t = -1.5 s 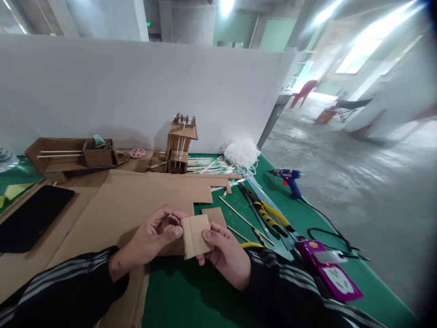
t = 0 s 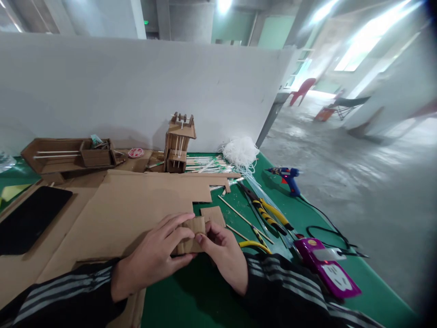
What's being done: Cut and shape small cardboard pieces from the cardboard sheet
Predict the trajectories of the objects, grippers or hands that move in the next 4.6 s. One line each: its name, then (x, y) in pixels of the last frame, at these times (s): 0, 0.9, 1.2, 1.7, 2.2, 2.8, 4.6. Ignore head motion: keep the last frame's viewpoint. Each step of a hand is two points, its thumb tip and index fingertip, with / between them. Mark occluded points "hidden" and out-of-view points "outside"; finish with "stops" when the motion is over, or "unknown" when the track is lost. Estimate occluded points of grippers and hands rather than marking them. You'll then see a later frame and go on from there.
stack of small cardboard pieces: (192, 235) (181, 221) (177, 217) (172, 214) (162, 207) stops
scissors with red and yellow handles: (251, 245) (227, 256) (232, 257) (249, 246) (197, 262) (194, 263) (198, 263)
left hand: (189, 250)/(191, 240) (183, 236)/(180, 224) (179, 231)/(176, 219) (174, 229)/(168, 216) (164, 223)/(158, 211) (164, 222)/(157, 209) (164, 220)/(162, 210)
right hand: (194, 234)/(203, 242) (236, 248)/(227, 246) (263, 284)/(247, 259) (246, 269)/(236, 250) (192, 290)/(188, 272) (195, 291)/(190, 279) (184, 294)/(193, 282)

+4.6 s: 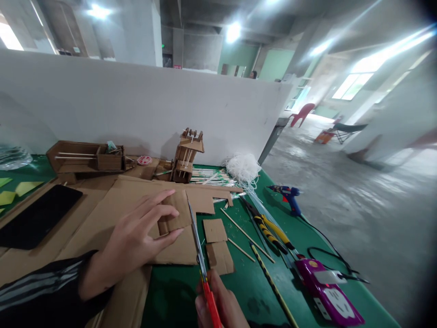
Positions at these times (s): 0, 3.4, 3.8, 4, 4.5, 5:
stack of small cardboard pieces: (174, 212) (183, 224) (183, 224) (183, 224) (183, 225) (185, 228)
left hand: (175, 225)/(174, 216) (182, 237)/(182, 230) (182, 237)/(181, 230) (182, 237)/(181, 230) (182, 237)/(182, 232) (183, 240)/(184, 233)
right hand: (187, 301)/(195, 293) (198, 286)/(188, 276) (196, 282)/(193, 265) (196, 282)/(193, 268) (195, 282)/(192, 273) (195, 285)/(189, 281)

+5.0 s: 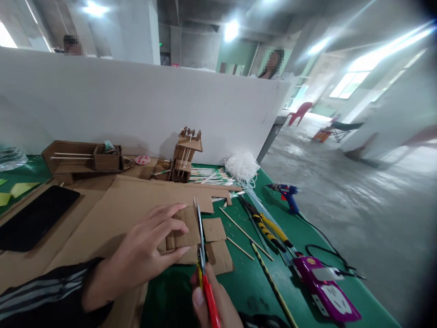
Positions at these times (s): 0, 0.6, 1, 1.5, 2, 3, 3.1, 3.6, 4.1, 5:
stack of small cardboard pieces: (184, 228) (184, 229) (185, 229) (185, 231) (185, 232) (183, 233) (179, 227) (160, 209) (160, 212) (158, 216)
scissors with red and yellow handles: (203, 269) (205, 268) (205, 267) (206, 263) (205, 263) (205, 260) (203, 259) (228, 267) (213, 278) (212, 274)
left hand: (182, 240)/(182, 233) (184, 243)/(184, 234) (183, 243)/(184, 235) (185, 244)/(185, 236) (183, 245)/(184, 237) (182, 244)/(183, 236) (179, 239)/(179, 230) (162, 218)/(163, 207) (161, 222)/(165, 208) (151, 223)/(168, 205)
right hand: (194, 285)/(188, 280) (197, 277)/(192, 271) (195, 278)/(193, 272) (197, 275)/(193, 272) (194, 273)/(196, 280) (194, 266)/(195, 284) (194, 266)/(195, 286) (223, 280)/(235, 278) (220, 264)/(221, 259) (202, 220)/(202, 221)

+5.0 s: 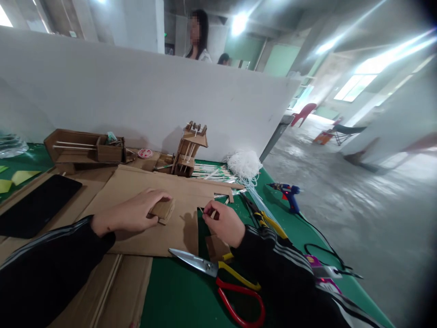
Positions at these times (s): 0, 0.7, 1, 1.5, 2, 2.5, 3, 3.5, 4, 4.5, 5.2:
stack of small cardboard pieces: (161, 210) (159, 208) (159, 208) (159, 208) (165, 212) (172, 213) (185, 212) (199, 234) (200, 231) (202, 241) (200, 243)
small creased cardboard piece: (217, 248) hidden hidden hidden hidden (217, 246) (220, 230) (203, 237) hidden hidden hidden
short thin stick: (203, 211) (186, 238) (143, 169) hidden hidden hidden hidden hidden hidden hidden hidden
left hand: (155, 216)/(171, 199) (185, 241)/(187, 243) (141, 165)/(140, 166) (112, 140)/(110, 136) (161, 225)/(175, 204) (164, 226)/(183, 201) (184, 219)/(194, 200) (198, 251)/(206, 215) (200, 249)/(200, 211) (195, 253)/(206, 218) (194, 257)/(205, 220)
right hand: (205, 215)/(205, 216) (190, 242)/(188, 241) (203, 245)/(201, 246) (206, 244)/(203, 245) (207, 266)/(210, 254) (220, 255)/(216, 236) (224, 226)/(221, 222) (207, 225)/(206, 221) (207, 226)/(203, 227) (206, 248)/(198, 228) (204, 241)/(190, 230)

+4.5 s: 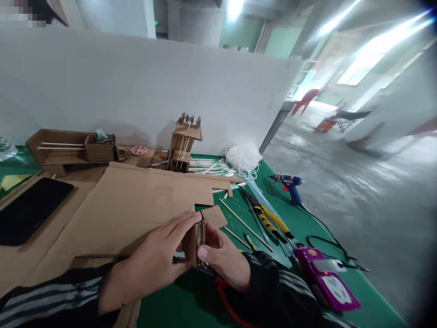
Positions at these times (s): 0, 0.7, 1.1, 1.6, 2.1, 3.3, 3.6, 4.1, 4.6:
stack of small cardboard pieces: (196, 242) (194, 244) (192, 245) (200, 253) (204, 268) (203, 256) (203, 256) (204, 253) (203, 252)
left hand: (190, 254)/(200, 217) (190, 258)/(200, 219) (189, 261)/(200, 222) (179, 251)/(205, 233) (182, 261)/(209, 241) (184, 267)/(198, 228) (187, 270)/(201, 231) (196, 279)/(207, 226) (196, 279)/(207, 226)
right hand: (200, 251)/(192, 228) (198, 243)/(184, 231) (195, 241)/(181, 234) (193, 274)/(182, 235) (207, 296)/(182, 253) (222, 269)/(184, 241) (222, 258)/(186, 239) (226, 243)/(181, 254) (223, 238)/(184, 253)

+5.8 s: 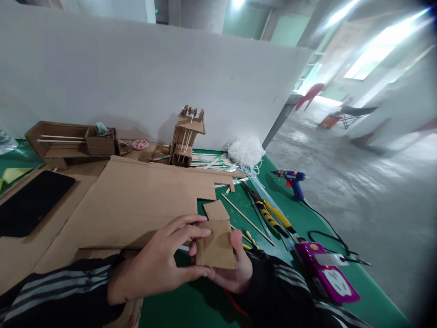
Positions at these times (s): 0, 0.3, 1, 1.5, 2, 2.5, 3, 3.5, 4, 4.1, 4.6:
stack of small cardboard pieces: (214, 244) (211, 252) (208, 256) (198, 239) (200, 242) (202, 247) (206, 254) (199, 242) (190, 229) (189, 229) (192, 234)
left hand: (203, 266)/(208, 234) (209, 287)/(205, 247) (204, 278)/(204, 255) (195, 255)/(194, 239) (197, 261)/(197, 246) (196, 268)/(199, 251) (203, 272)/(202, 257) (196, 261)/(197, 244) (190, 246)/(191, 227) (190, 247)/(191, 228) (190, 253)/(191, 235)
right hand: (235, 226)/(199, 243) (228, 236)/(192, 245) (227, 231)/(186, 244) (216, 229)/(187, 239) (213, 238)/(187, 243) (215, 231)/(186, 237) (220, 240)/(197, 250) (219, 228)/(194, 235) (206, 234)/(200, 227) (205, 232)/(199, 228) (208, 231)/(203, 232)

